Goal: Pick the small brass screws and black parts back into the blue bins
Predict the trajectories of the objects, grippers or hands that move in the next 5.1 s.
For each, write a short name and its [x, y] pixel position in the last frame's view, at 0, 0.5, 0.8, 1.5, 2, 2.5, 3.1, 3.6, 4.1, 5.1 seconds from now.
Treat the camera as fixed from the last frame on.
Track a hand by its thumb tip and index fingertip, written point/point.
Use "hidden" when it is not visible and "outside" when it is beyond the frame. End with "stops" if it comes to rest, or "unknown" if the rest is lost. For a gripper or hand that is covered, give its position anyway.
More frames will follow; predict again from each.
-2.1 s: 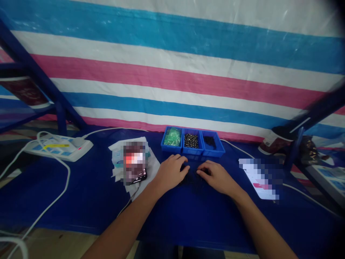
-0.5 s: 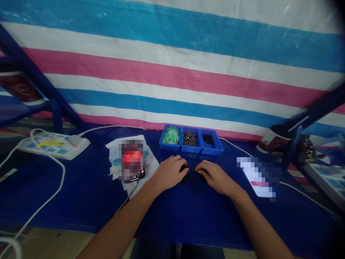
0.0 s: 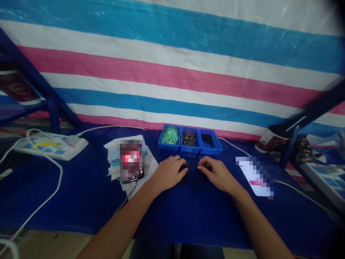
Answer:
left hand: [187, 169]/[186, 167] [187, 169]/[186, 166] [187, 169]/[186, 166] [181, 167]/[183, 168] [193, 166]/[195, 168] [194, 166]/[196, 163] [186, 160]/[187, 159] [179, 164]/[178, 163] [180, 166]/[179, 165] [181, 167]/[180, 164]
right hand: [200, 166]/[199, 167] [203, 159]/[209, 168] [207, 157]/[210, 151] [197, 167]/[195, 164] [196, 164]/[198, 172] [199, 161]/[200, 170] [207, 154]/[210, 149] [202, 148]/[200, 148] [195, 133]/[196, 131] [195, 133]/[196, 130]

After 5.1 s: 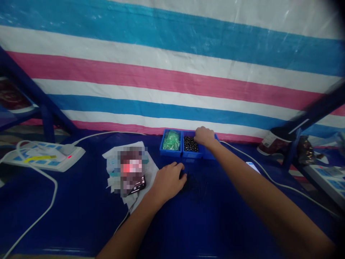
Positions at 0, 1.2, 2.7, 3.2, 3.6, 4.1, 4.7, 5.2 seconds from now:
left hand: [185, 174]/[184, 171] [185, 174]/[184, 171] [184, 175]/[187, 174] [189, 166]/[191, 165] [192, 164]/[191, 161] [183, 171]/[183, 170] [184, 175]/[186, 177] [189, 168]/[189, 170]
right hand: [197, 137]/[198, 133] [196, 137]/[197, 134] [197, 172]/[194, 173] [191, 179]/[191, 177] [200, 170]/[200, 178] [208, 164]/[207, 164] [200, 171]/[197, 171] [195, 173]/[194, 177]

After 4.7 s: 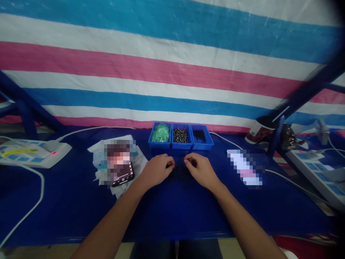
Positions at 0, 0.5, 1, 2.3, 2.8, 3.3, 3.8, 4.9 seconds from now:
left hand: [172, 166]/[174, 167] [176, 158]/[176, 160] [166, 167]/[167, 168] [167, 171]/[167, 173] [171, 163]/[171, 165] [180, 162]/[180, 165] [182, 167]/[180, 165] [182, 163]/[177, 161]
right hand: [187, 161]/[184, 161] [182, 163]/[181, 167] [197, 148]/[200, 147] [187, 159]/[186, 161] [182, 163]/[181, 163] [182, 161]/[184, 171] [185, 159]/[188, 170] [182, 162]/[183, 168]

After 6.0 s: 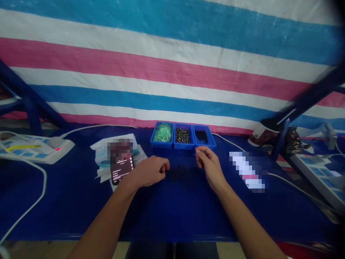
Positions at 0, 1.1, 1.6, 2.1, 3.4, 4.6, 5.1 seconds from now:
small black part: hidden [186, 165] [201, 148] hidden hidden hidden hidden
left hand: [163, 173]/[168, 172] [183, 166]/[185, 166] [182, 161]/[182, 156] [172, 173]/[171, 170] [173, 170]/[175, 173] [178, 166]/[178, 168] [182, 166]/[184, 164]
right hand: [198, 151]/[197, 152] [186, 162]/[189, 173] [200, 149]/[202, 151] [198, 152]/[201, 158] [192, 157]/[194, 161] [187, 162]/[187, 170] [190, 157]/[191, 169]

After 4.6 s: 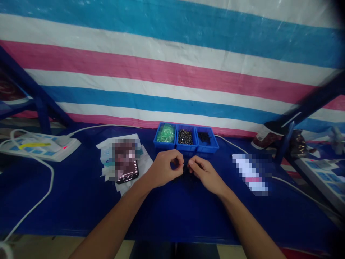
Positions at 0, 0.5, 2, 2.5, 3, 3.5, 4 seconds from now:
left hand: [181, 166]/[181, 167] [185, 166]/[186, 164] [183, 165]/[186, 163] [185, 165]/[188, 162] [187, 162]/[189, 163] [187, 165]/[189, 163] [183, 166]/[184, 162]
right hand: [190, 162]/[189, 170] [193, 157]/[194, 169] [189, 162]/[187, 165] [190, 161]/[190, 170] [188, 161]/[188, 168] [189, 162]/[189, 168] [211, 147]/[216, 148]

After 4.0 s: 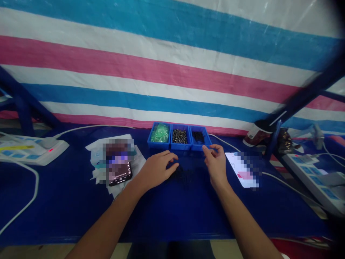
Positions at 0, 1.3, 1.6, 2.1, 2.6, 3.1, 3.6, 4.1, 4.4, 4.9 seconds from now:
small black part: hidden hidden [181, 166] [181, 163] [182, 164] [186, 161] hidden hidden hidden hidden
left hand: [177, 166]/[178, 162] [177, 168]/[176, 170] [180, 166]/[180, 168] [181, 167]/[182, 163] [183, 168]/[181, 169] [183, 166]/[183, 163] [173, 169]/[174, 166] [172, 171]/[174, 171] [173, 166]/[177, 166] [180, 165]/[182, 166]
right hand: [204, 146]/[209, 147] [185, 163]/[184, 162] [179, 170]/[180, 172] [183, 163]/[186, 162] [183, 163]/[188, 167] [188, 156]/[191, 169] [192, 153]/[194, 156] [190, 155]/[191, 158] [186, 160]/[186, 162] [179, 169]/[180, 173]

